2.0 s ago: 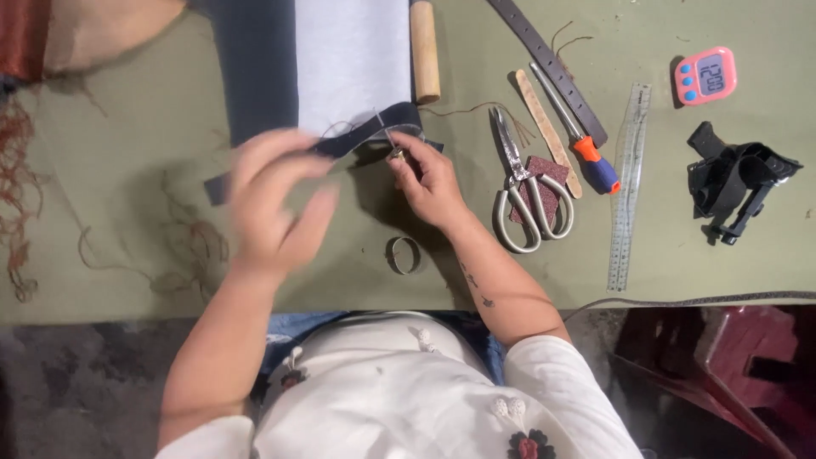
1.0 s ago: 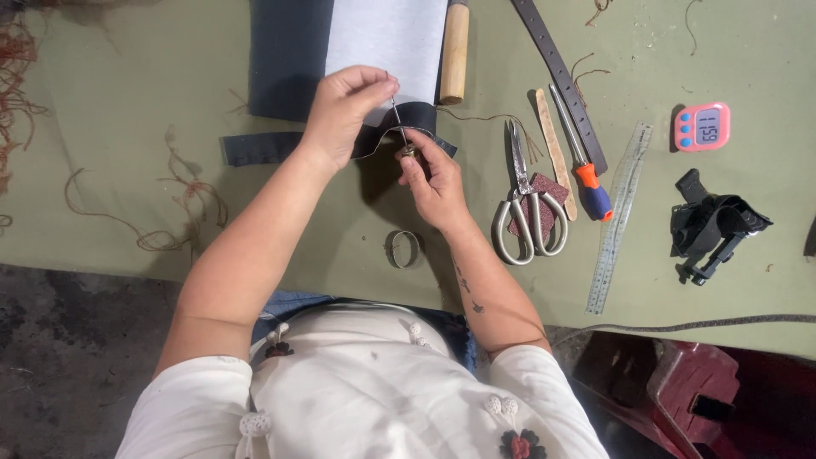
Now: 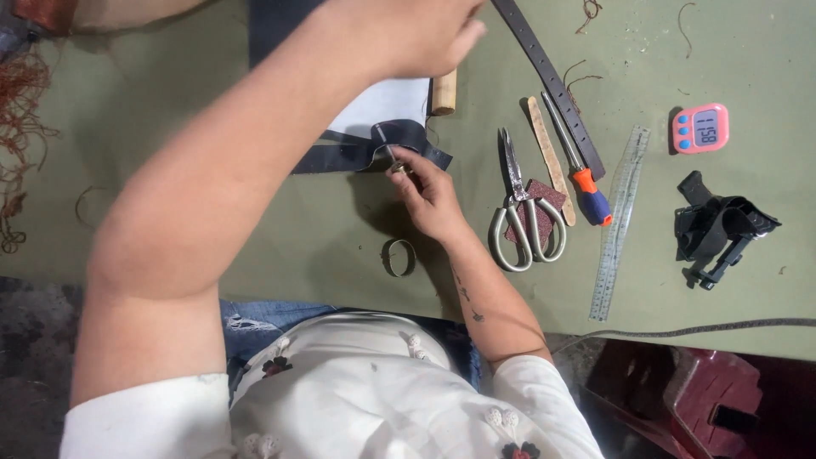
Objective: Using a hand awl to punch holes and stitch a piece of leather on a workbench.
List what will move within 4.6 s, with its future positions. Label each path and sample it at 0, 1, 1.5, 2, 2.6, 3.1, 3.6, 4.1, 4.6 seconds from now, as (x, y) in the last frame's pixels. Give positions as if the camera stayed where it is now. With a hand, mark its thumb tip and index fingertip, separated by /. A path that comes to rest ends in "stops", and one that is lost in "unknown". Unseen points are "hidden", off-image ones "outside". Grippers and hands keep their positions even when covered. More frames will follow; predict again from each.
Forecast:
wooden-handled stitching awl: (395, 166) (409, 161) (408, 162) (402, 164) (401, 167) (400, 168) (398, 166) (393, 167) (421, 160)
black leather strip with grey backing: (344, 157) (384, 146) (383, 147) (372, 132) (372, 133) (371, 131) (375, 129) (372, 129) (377, 125)
reddish-brown stitching thread: (405, 89) (384, 70) stops
left hand: (468, 24)/(461, 38) (402, 147)/(397, 135) (398, 140)/(396, 137) (378, 119)/(378, 122) (375, 117)/(377, 121) (373, 116)/(373, 119) (377, 115)/(381, 119) (373, 116)/(374, 119) (375, 116)/(382, 110)
right hand: (392, 176)/(389, 152) (411, 170)/(406, 147) (407, 170)/(405, 145) (398, 175)/(398, 144) (399, 177)/(398, 147) (401, 176)/(395, 151) (397, 176)/(395, 144) (395, 175)/(389, 143) (414, 168)/(417, 135)

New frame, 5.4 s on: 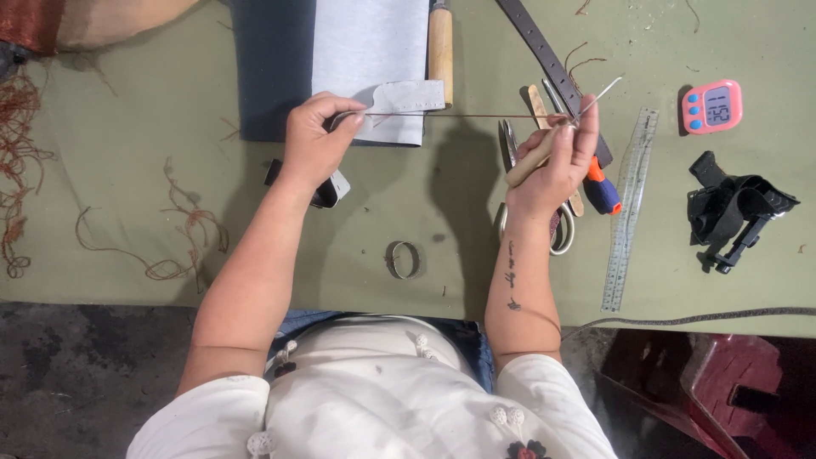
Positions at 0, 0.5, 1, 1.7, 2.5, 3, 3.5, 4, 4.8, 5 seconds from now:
wooden-handled stitching awl: (556, 138) (580, 141) (570, 156) (440, 154) (505, 141) (527, 139) (450, 144) (431, 152) stops
black leather strip with grey backing: (351, 117) (248, 106) (17, 47) (397, 134) (436, 153) (393, 125) (407, 124) (407, 125) (412, 114) (413, 114)
reddish-brown stitching thread: (469, 116) (414, 115) (365, 114) (340, 128) (297, 151) (358, 109) (277, 136) stops
left hand: (358, 118)/(363, 109) (226, 98)/(243, 91) (36, 84)/(37, 75) (392, 138)/(388, 115) (403, 189)/(415, 173) (342, 131)/(340, 112) (398, 131)/(387, 116) (399, 145)/(387, 116) (390, 120)/(388, 105) (393, 124)/(384, 100)
right hand: (566, 128)/(590, 103) (599, 128)/(616, 108) (612, 127)/(619, 116) (424, 157)/(429, 119) (484, 132)/(504, 102) (509, 125)/(551, 106) (447, 151)/(456, 107) (432, 167)/(428, 130) stops

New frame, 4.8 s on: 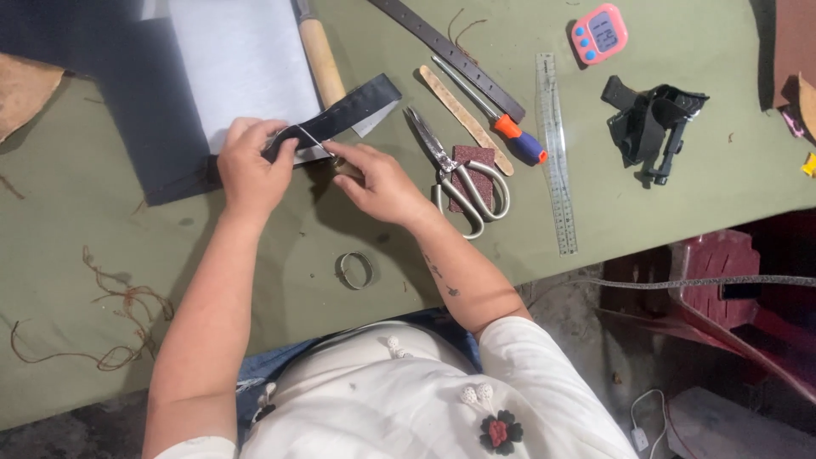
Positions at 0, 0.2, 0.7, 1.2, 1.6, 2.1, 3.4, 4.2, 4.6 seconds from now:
wooden-handled stitching awl: (334, 158) (337, 158) (337, 158) (337, 158) (333, 166) (318, 172) (318, 185) stops
black leather strip with grey backing: (312, 130) (312, 130) (312, 131) (308, 122) (306, 122) (285, 130) (293, 142) (296, 137) (296, 136)
left hand: (293, 143)/(284, 129) (297, 146)/(277, 126) (295, 154)/(283, 147) (271, 148)/(262, 129) (272, 140)/(270, 137) (258, 142)/(257, 130) (270, 153)/(274, 136) (269, 155)/(269, 142) (265, 154)/(269, 142)
right hand: (339, 179)/(326, 145) (340, 178)/(327, 144) (340, 176)/(326, 142) (339, 177)/(327, 145) (336, 180)/(323, 149) (323, 185)/(305, 156) (321, 188)/(303, 166) stops

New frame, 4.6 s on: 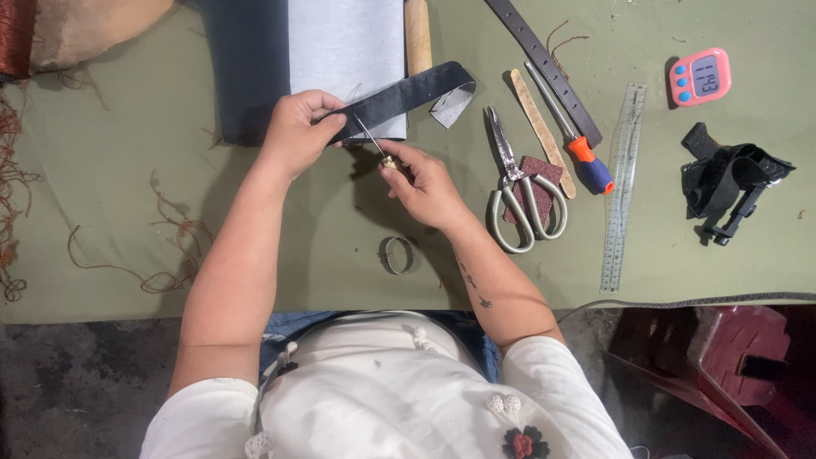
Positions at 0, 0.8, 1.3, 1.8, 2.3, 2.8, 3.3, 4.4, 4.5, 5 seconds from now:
wooden-handled stitching awl: (388, 162) (383, 163) (384, 162) (381, 159) (404, 144) (389, 155) (388, 156) (398, 145) stops
black leather strip with grey backing: (376, 110) (378, 114) (389, 115) (396, 108) (395, 110) (384, 123) (390, 121) (397, 101) (398, 101) (391, 101)
reddish-brown stitching thread: (377, 110) (377, 110) (377, 110) (377, 110) (378, 96) (345, 92) (359, 109) (204, 150) (302, 129) (190, 160)
left hand: (342, 120)/(349, 110) (346, 122)/(352, 114) (354, 118)/(357, 119) (358, 122)/(360, 124) (333, 118)/(342, 98) (359, 126)/(365, 115) (354, 122)/(364, 102) (97, 174)/(96, 163) (188, 145)/(188, 134) (362, 112)/(370, 109)
right hand: (385, 171)/(378, 142) (384, 172)/(378, 146) (382, 174)/(375, 145) (380, 172)/(375, 144) (399, 154)/(397, 123) (383, 164)/(383, 135) (383, 164)/(383, 137) (393, 152)/(394, 128) stops

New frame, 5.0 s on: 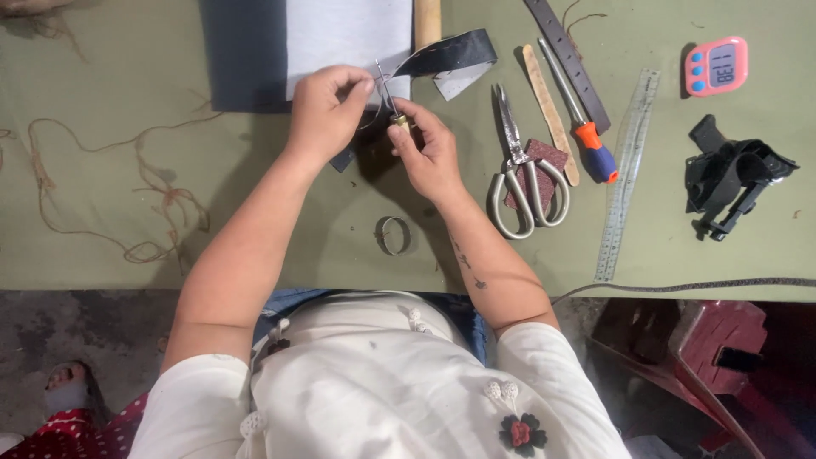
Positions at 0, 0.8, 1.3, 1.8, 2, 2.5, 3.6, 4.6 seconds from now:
black leather strip with grey backing: (398, 71) (391, 71) (401, 68) (418, 101) (417, 102) (397, 91) (391, 76) (390, 63)
reddish-brown stitching thread: (179, 124) (152, 129) stops
left hand: (366, 81)/(375, 80) (360, 75)/(366, 84) (379, 97)/(381, 79) (369, 94)/(377, 94) (369, 83)/(373, 94) (360, 81)/(365, 94) (365, 87)/(374, 88) (368, 92)/(371, 82)
right hand: (394, 128)/(394, 102) (390, 130)/(389, 106) (397, 130)/(396, 98) (393, 135)/(397, 97) (391, 138)/(392, 98) (402, 146)/(391, 108) (398, 135)/(394, 107) (401, 134)/(394, 111)

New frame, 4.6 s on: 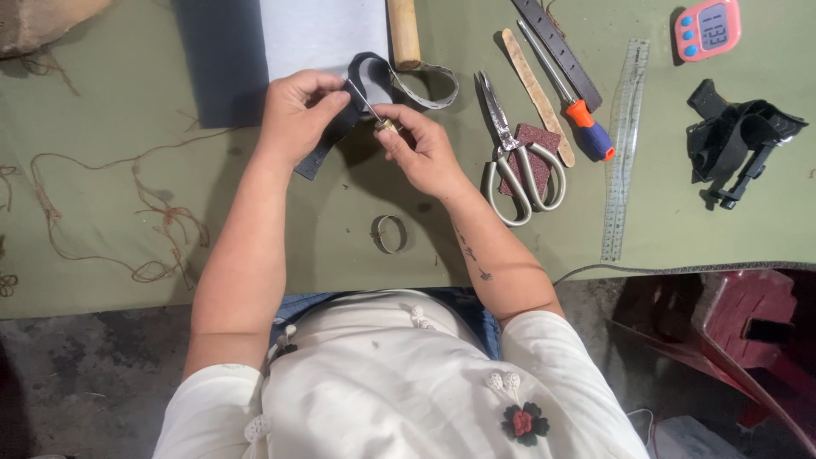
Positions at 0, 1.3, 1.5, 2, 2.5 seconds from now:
wooden-handled stitching awl: (384, 126) (540, 77) (572, 81) (387, 124) (404, 117)
black leather strip with grey backing: (366, 64) (309, 56) (262, 25) (330, 73) (362, 93)
reddish-brown stitching thread: (159, 148) (430, 54) (372, 60) (381, 58) (381, 58)
left hand: (348, 95)/(349, 85) (289, 68)/(293, 71) (250, 50)/(250, 48) (339, 91)/(317, 72) (351, 103)/(356, 88)
right hand: (382, 133)/(374, 111) (557, 63)/(564, 38) (590, 61)/(599, 40) (370, 138)/(390, 83) (388, 130)/(391, 91)

